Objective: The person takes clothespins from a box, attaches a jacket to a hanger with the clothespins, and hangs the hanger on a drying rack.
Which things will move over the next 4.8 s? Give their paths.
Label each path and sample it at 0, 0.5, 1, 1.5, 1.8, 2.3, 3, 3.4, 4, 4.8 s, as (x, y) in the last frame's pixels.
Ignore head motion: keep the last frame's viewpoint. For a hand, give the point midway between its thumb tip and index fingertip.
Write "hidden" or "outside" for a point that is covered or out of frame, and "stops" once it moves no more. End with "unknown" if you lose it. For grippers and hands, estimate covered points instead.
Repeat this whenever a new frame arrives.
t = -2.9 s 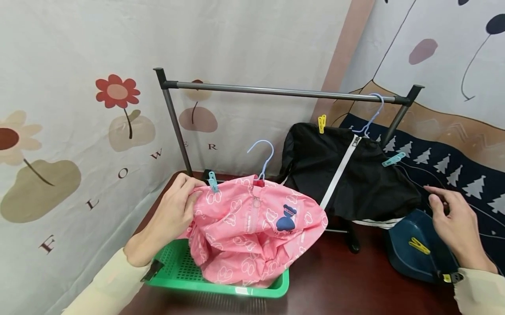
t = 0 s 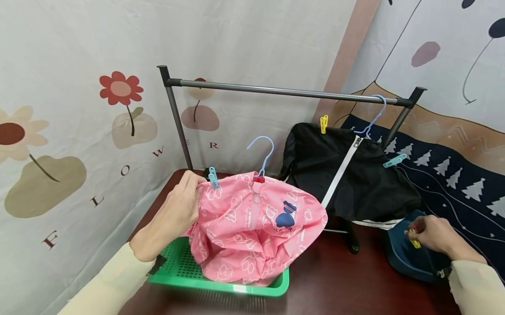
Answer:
yellow clothespin: (413, 239) (416, 226) (423, 215) (431, 205) (435, 204) (417, 201) (390, 198) (379, 196) (361, 193) (340, 184)
right hand: (405, 234) (409, 224) (418, 210) (430, 199) (431, 195) (414, 194) (386, 193) (374, 192) (355, 189) (336, 182)

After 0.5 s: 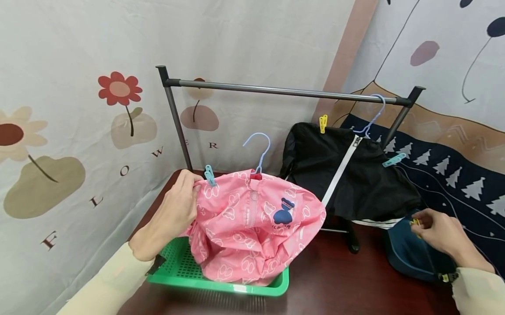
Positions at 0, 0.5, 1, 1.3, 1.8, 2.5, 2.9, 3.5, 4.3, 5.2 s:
yellow clothespin: (416, 225) (423, 214) (430, 204) (434, 203) (417, 201) (389, 198) (378, 195) (360, 193) (339, 184) (316, 179)
right hand: (409, 223) (418, 210) (429, 198) (430, 194) (413, 193) (385, 192) (373, 191) (355, 189) (335, 181) (312, 178)

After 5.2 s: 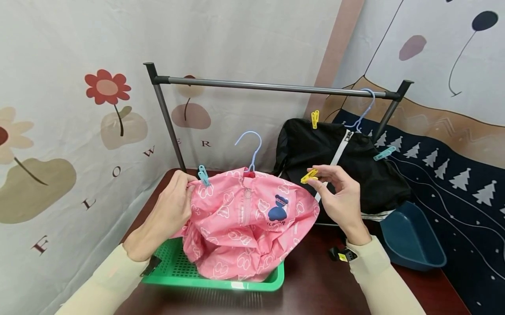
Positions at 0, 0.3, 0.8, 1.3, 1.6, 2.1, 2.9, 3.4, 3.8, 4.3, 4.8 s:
yellow clothespin: (309, 176) (304, 177) (299, 180) (295, 182) (293, 183) stops
right hand: (306, 175) (301, 176) (296, 178) (292, 178) (289, 179) (287, 180) (286, 184) (287, 184) (288, 186) (284, 196) (281, 203)

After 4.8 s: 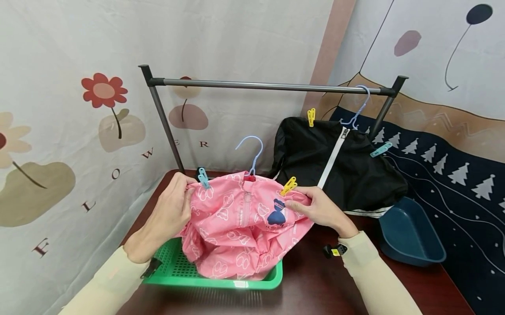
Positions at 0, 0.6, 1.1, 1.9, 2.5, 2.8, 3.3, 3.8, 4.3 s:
pink jacket on a blue hanger: (244, 224) (244, 224) (244, 224) (242, 217) (242, 208) (245, 203) (249, 201) stops
yellow clothespin: (289, 186) (289, 184) (290, 184) (294, 177) (301, 167) (308, 161) stops
left hand: (187, 189) (187, 188) (186, 185) (173, 184) (174, 195) (183, 200) (209, 214) (234, 226) (246, 228)
right hand: (279, 202) (279, 200) (280, 199) (284, 191) (291, 181) (296, 176) stops

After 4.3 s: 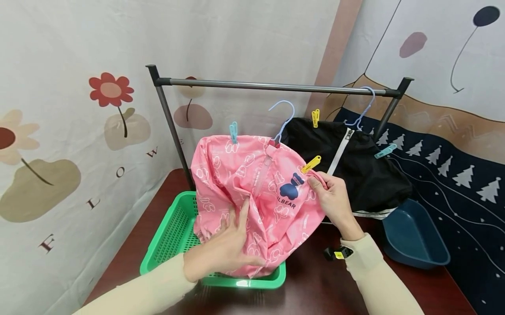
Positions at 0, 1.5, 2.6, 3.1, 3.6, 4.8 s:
pink jacket on a blue hanger: (256, 202) (257, 205) (251, 208) (252, 202) (252, 195) (270, 172)
yellow clothespin: (312, 164) (308, 168) (299, 176) (300, 175) (303, 173) (324, 158)
left hand: (250, 227) (258, 231) (249, 230) (245, 224) (239, 218) (242, 176)
right hand: (300, 177) (297, 181) (290, 190) (290, 190) (292, 188) (312, 173)

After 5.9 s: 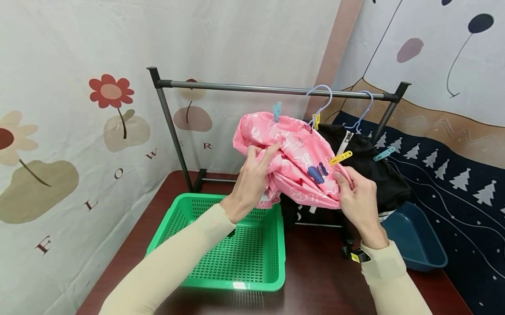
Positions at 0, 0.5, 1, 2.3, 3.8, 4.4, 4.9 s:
pink jacket on a blue hanger: (292, 161) (305, 160) (315, 163) (313, 178) (311, 182) stops
yellow clothespin: (341, 157) (350, 155) (356, 154) (364, 160) (354, 159) stops
left hand: (273, 155) (280, 153) (290, 160) (248, 178) (299, 222) (297, 223) (273, 199)
right hand: (328, 171) (338, 167) (344, 166) (353, 171) (345, 169) (343, 172) (343, 173)

